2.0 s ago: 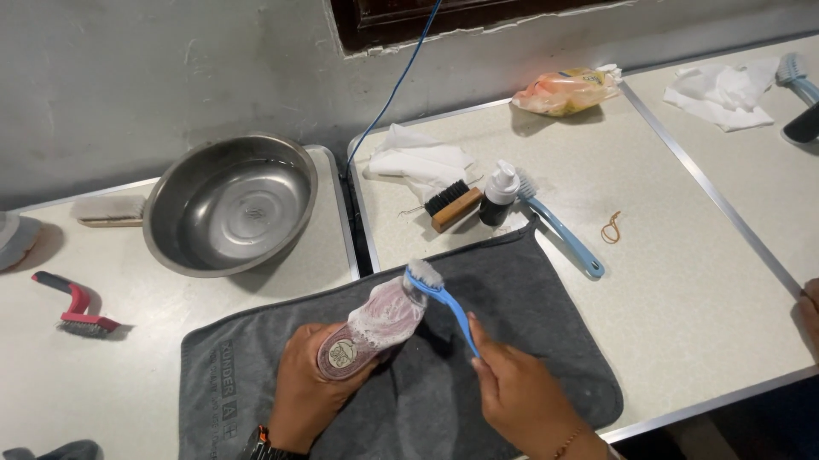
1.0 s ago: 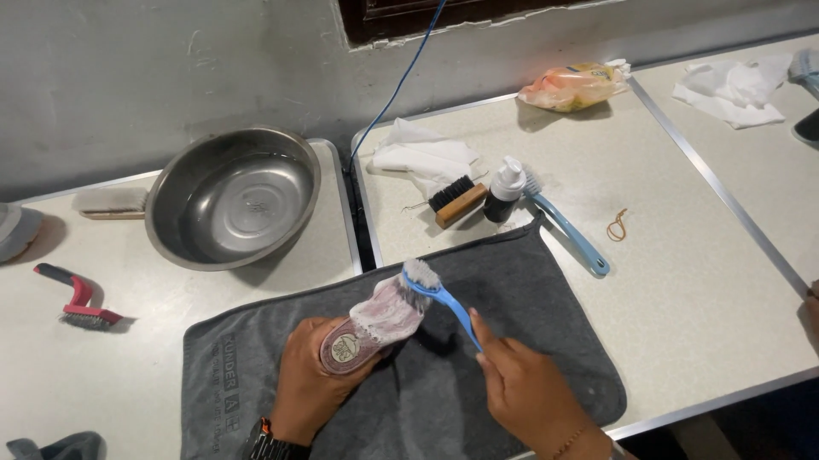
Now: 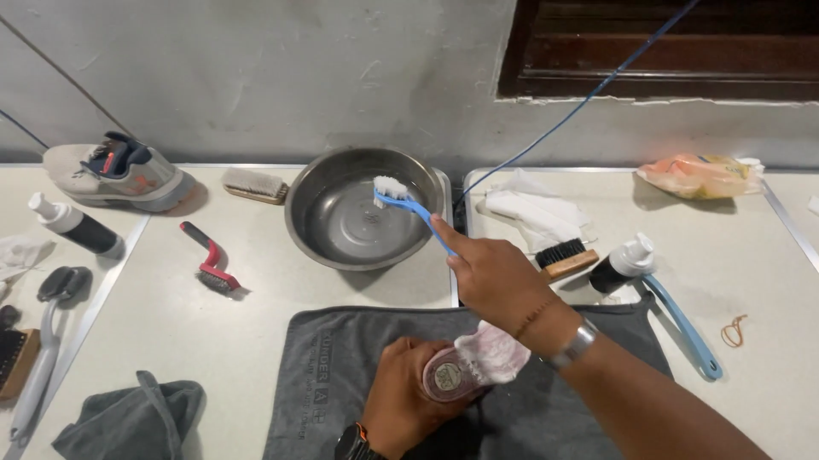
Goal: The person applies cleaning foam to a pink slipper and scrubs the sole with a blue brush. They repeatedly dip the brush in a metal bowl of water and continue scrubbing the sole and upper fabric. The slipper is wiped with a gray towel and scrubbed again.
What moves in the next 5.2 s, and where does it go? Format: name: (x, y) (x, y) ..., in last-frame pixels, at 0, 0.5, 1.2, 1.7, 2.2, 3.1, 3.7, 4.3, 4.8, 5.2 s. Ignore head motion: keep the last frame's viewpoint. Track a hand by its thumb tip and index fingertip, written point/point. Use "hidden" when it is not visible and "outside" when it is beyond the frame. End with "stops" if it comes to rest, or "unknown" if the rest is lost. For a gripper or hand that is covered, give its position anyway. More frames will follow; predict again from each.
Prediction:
bright blue double-sided brush: (426, 217) (379, 201) (380, 201) (389, 175) (407, 196) (577, 376) (539, 359) (514, 394) (545, 412) (547, 373)
left hand: (487, 393)/(464, 373) (475, 397)/(464, 359) (479, 396)/(462, 367) (479, 395)/(466, 360) (479, 392)/(456, 374) (478, 397)/(462, 347) (473, 391)/(459, 351) (467, 393)/(455, 351) (476, 391)/(459, 357) (468, 392)/(454, 358)
right hand: (455, 262)/(434, 220) (417, 235)/(380, 196) (416, 232)/(381, 193) (412, 214)/(394, 177) (434, 237)/(413, 201) (598, 444)/(591, 385) (556, 431)/(552, 374) outside/(533, 405) outside/(556, 422) (563, 447)/(561, 387)

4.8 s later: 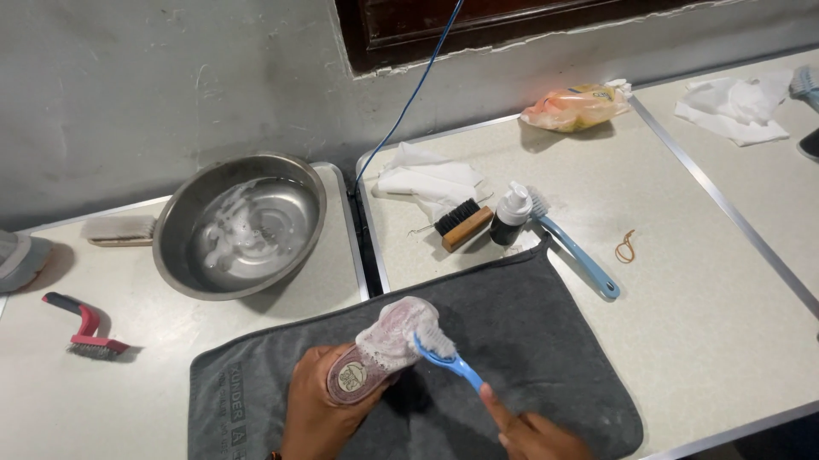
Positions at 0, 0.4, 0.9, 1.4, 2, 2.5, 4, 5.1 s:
bright blue double-sided brush: (472, 378) (460, 342) (458, 334) (424, 372) (463, 385) (481, 377) (468, 387) (451, 338)
right hand: (500, 444)/(482, 386) (488, 409)/(474, 352) (483, 400)/(469, 341) (470, 424)/(442, 372) (503, 447)/(478, 401) (512, 433)/(493, 390) (509, 432)/(485, 393) (488, 395)/(461, 345)

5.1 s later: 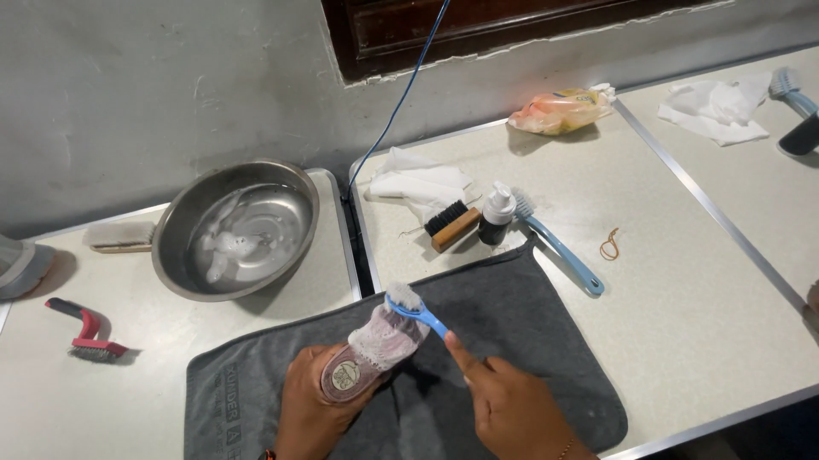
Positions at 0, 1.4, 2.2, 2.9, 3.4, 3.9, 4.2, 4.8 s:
bright blue double-sided brush: (442, 331) (476, 318) (260, 206) (268, 209) (274, 208) (276, 208) (273, 190) (272, 183)
left hand: (379, 378)/(363, 353) (374, 378)/(346, 341) (372, 391)/(360, 359) (373, 383)/(355, 348) stops
right hand: (477, 386)/(451, 337) (496, 383)/(489, 325) (304, 236)/(265, 204) (311, 236)/(272, 203) (329, 241)/(285, 212) (323, 230)/(286, 209) (325, 221)/(283, 191) (319, 239)/(282, 200)

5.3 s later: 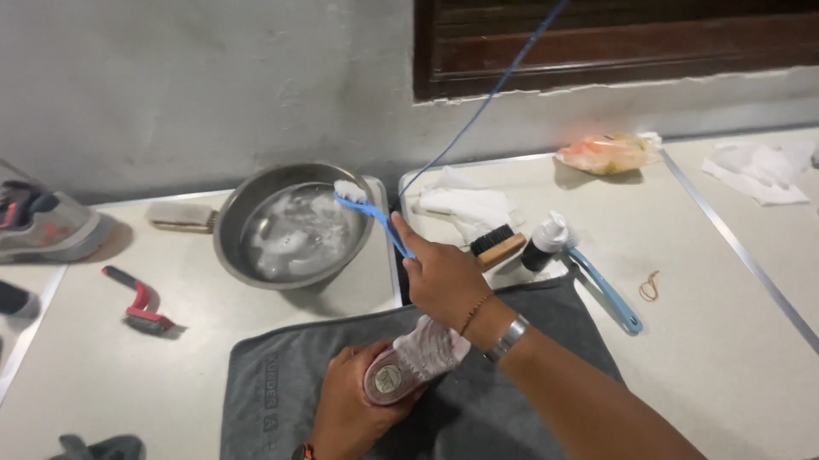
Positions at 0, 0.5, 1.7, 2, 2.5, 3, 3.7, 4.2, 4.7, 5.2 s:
bright blue double-sided brush: (385, 222) (531, 357) (470, 386) (461, 390) (490, 397) (502, 402) (477, 389) (474, 391) (467, 380) (463, 373)
right hand: (415, 269)/(396, 223) (557, 413)/(540, 357) (505, 438)/(484, 387) (498, 431)/(480, 387) outside/(499, 413) outside/(513, 424) (516, 442)/(497, 398) (512, 456)/(494, 403) (501, 442)/(484, 386) (498, 434)/(478, 381)

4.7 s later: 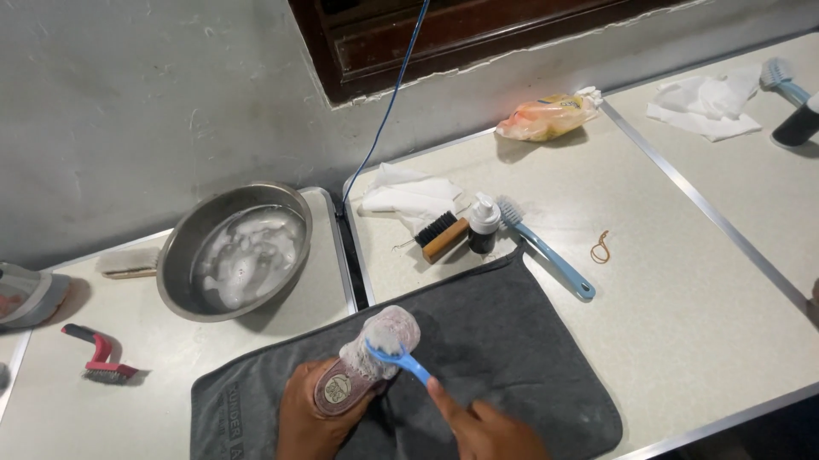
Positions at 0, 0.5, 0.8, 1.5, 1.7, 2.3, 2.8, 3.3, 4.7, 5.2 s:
bright blue double-sided brush: (421, 372) (410, 369) (417, 364) (432, 352) (444, 398) (430, 356) (402, 358) (452, 316) (487, 322) (431, 356)

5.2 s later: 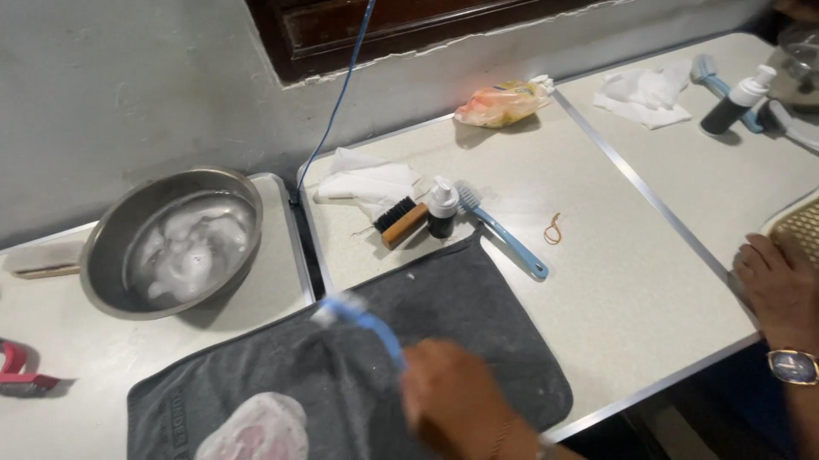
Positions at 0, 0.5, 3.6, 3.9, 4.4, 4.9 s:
pink slipper: hidden (384, 377) (418, 401) (418, 398) (421, 394) (433, 376)
bright blue double-sided brush: (384, 333) (273, 416) stops
large gray towel with logo: (349, 381) (349, 381) (331, 366) (332, 375) stops
right hand: (406, 377)/(407, 382) outside/(778, 229) (423, 359)/(413, 356) (426, 360)/(425, 355) (430, 366)/(440, 365) (472, 364)/(468, 365)

